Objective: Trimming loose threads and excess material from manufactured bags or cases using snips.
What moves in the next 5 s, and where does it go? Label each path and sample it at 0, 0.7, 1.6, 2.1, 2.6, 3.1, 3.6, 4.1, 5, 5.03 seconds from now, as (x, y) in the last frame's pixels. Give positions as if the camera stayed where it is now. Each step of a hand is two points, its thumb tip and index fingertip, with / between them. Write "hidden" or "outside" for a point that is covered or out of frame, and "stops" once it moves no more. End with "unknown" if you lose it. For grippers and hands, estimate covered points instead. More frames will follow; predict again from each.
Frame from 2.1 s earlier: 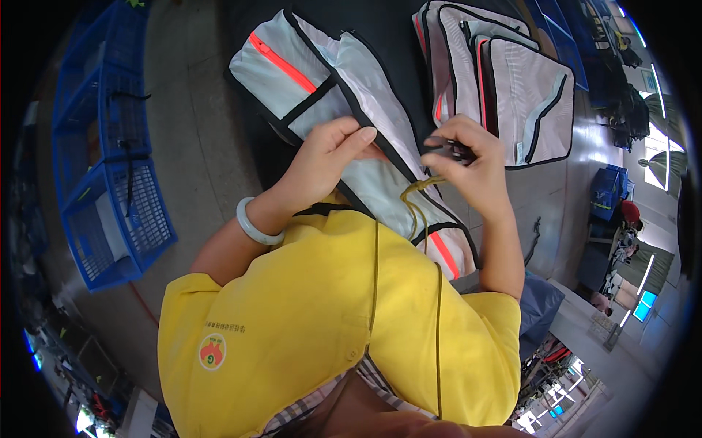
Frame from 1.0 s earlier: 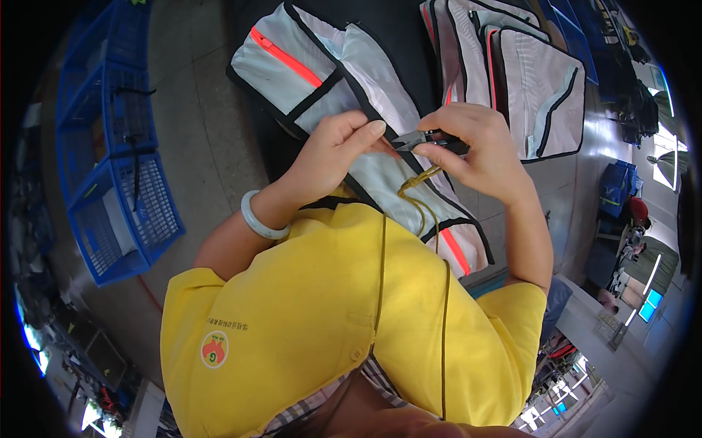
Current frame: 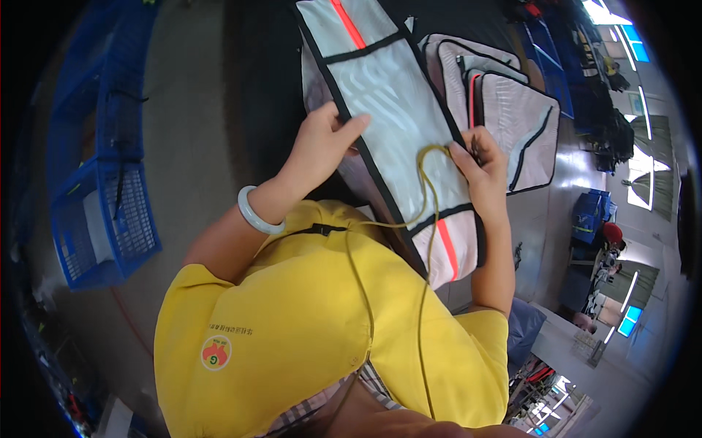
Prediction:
pink and pale blue fabric bag with black trim: (384, 131) (406, 94) (285, 99) (280, 93) (282, 71) (286, 91) (308, 23) (367, 112) (366, 100) (366, 100)
black thread snips on a cord: (475, 151) (512, 142) hidden hidden hidden (371, 221) (435, 224) (455, 85) (483, 78) (483, 78)
left hand: (367, 122)/(360, 128) (381, 134)/(372, 151) (201, 132)/(216, 135) (212, 169)/(210, 169) (211, 54)/(212, 45) outside outside (406, 2)/(380, 24) (412, 3)/(379, 19) (414, 2)/(380, 18)
right hand: (449, 150)/(454, 151) (497, 129)/(483, 126) (406, 187)/(407, 176) (371, 118)/(371, 112) (347, 119)/(338, 109) (373, 223)/(379, 223) (433, 229)/(431, 221) (428, 95)/(465, 90) (456, 77)/(488, 95) (457, 78)/(490, 96)

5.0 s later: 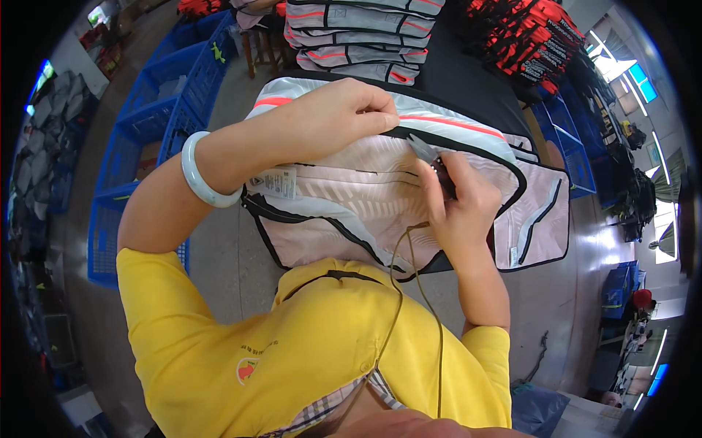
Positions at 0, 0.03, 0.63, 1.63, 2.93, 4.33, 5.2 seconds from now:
pink and pale blue fabric bag with black trim: (373, 181) (373, 181) (381, 179) (366, 173) (356, 211) (394, 174) (399, 176)
black thread snips on a cord: (432, 162) (432, 162) (516, 170) (508, 192) (430, 266) hidden hidden
left hand: (390, 125)/(376, 134) (391, 124)/(377, 134) (392, 124)/(374, 130) (257, 73)/(266, 84) (288, 256)/(283, 247) (372, 230)/(370, 217) (369, 206)/(367, 217)
right hand: (415, 164)/(438, 172) (415, 164)/(438, 172) (506, 173)/(505, 173) (491, 186)/(490, 185) (418, 269)/(418, 264) (426, 232)/(436, 207) (384, 280)/(387, 273)

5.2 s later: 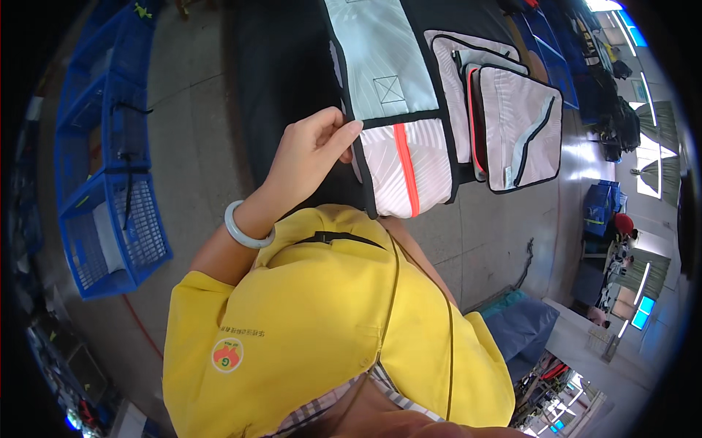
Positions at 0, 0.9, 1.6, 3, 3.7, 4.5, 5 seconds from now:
pink and pale blue fabric bag with black trim: (386, 82) (396, 98) (400, 102) (403, 101) (405, 104) stops
black thread snips on a cord: hidden (447, 189) (419, 169) (480, 157) stops
left hand: (353, 126)/(351, 141) (375, 152)/(376, 170) (383, 159)/(381, 174) (375, 155)/(378, 171) unknown
right hand: (372, 205)/(373, 196) (441, 194)/(453, 175) (417, 179)/(433, 162) (480, 164)/(494, 156) (486, 167)/(500, 158) (482, 164)/(496, 156) (482, 164)/(495, 155)

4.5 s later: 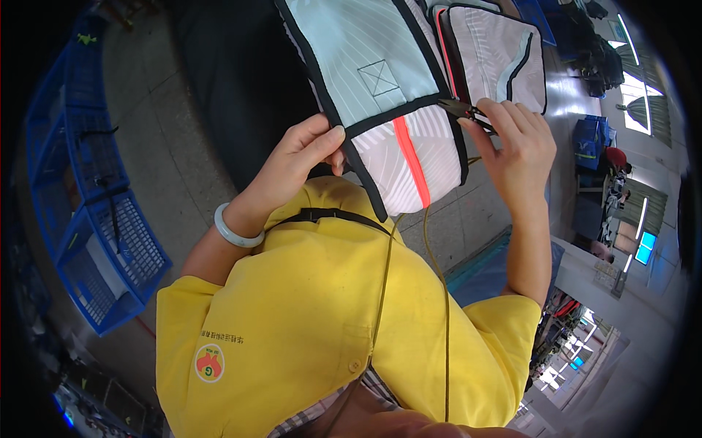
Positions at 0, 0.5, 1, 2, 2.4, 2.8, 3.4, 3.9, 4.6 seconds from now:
pink and pale blue fabric bag with black trim: (367, 66) (366, 65) (366, 65) (369, 69) (353, 46) (355, 40) (378, 89) (371, 97) (391, 91)
black thread snips on a cord: (467, 112) (466, 111) (468, 110) (468, 113) (503, 86) (478, 107) (503, 147) (458, 92) (423, 39)
left hand: (340, 130)/(349, 146) (339, 130)/(348, 144) (339, 130)/(348, 144) (341, 131)/(349, 147) (340, 131)/(343, 149) (339, 121)/(334, 123) (299, 57)/outside (284, 47)/(276, 15) (319, 11)/outside
right hand: (468, 120)/(484, 109) (469, 119)/(483, 108) (471, 118)/(484, 106) (468, 121)/(483, 106) (471, 91)/(491, 88) (446, 108)/(453, 101) (481, 155)/(481, 145) (439, 105)/(438, 65) (419, 55)/(426, 33)

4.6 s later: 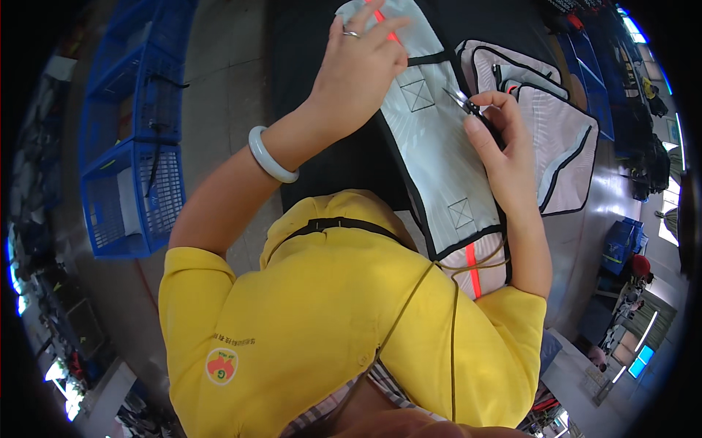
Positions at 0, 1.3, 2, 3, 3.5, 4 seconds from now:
black thread snips on a cord: (472, 109) (436, 84) (427, 72) (427, 71) (425, 70) (421, 84)
left hand: (394, 61)/(396, 49) (382, 84)/(366, 40) (391, 74)/(376, 61) (390, 69)/(380, 58) (390, 68)/(380, 57) (389, 81)/(374, 69)
right hand: (464, 123)/(477, 104) (419, 87)/(441, 81) (434, 81)/(440, 70) (431, 79)/(440, 70) (430, 79)/(439, 69) (423, 91)/(435, 83)

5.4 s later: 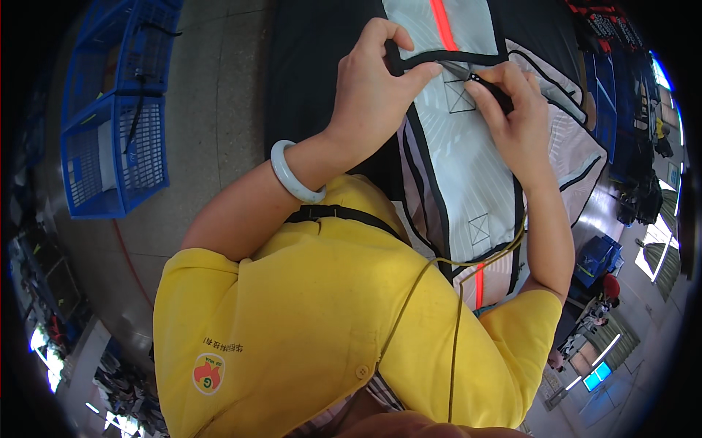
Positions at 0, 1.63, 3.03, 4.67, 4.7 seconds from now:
pink and pale blue fabric bag with black trim: (463, 159) (466, 134) (461, 145) (484, 147) (484, 147)
black thread snips on a cord: (477, 81) (549, 85) (518, 70) (553, 82) (554, 82)
left hand: (435, 73)/(406, 49) (305, 55)/(313, 66) (428, 113)/(418, 122) (467, 48)/(482, 21) (480, 49)/(491, 29)
right hand: (471, 88)/(487, 81) (566, 93)/(533, 78) (514, 76)/(530, 70) (539, 83)/(544, 85) (543, 81)/(549, 84)

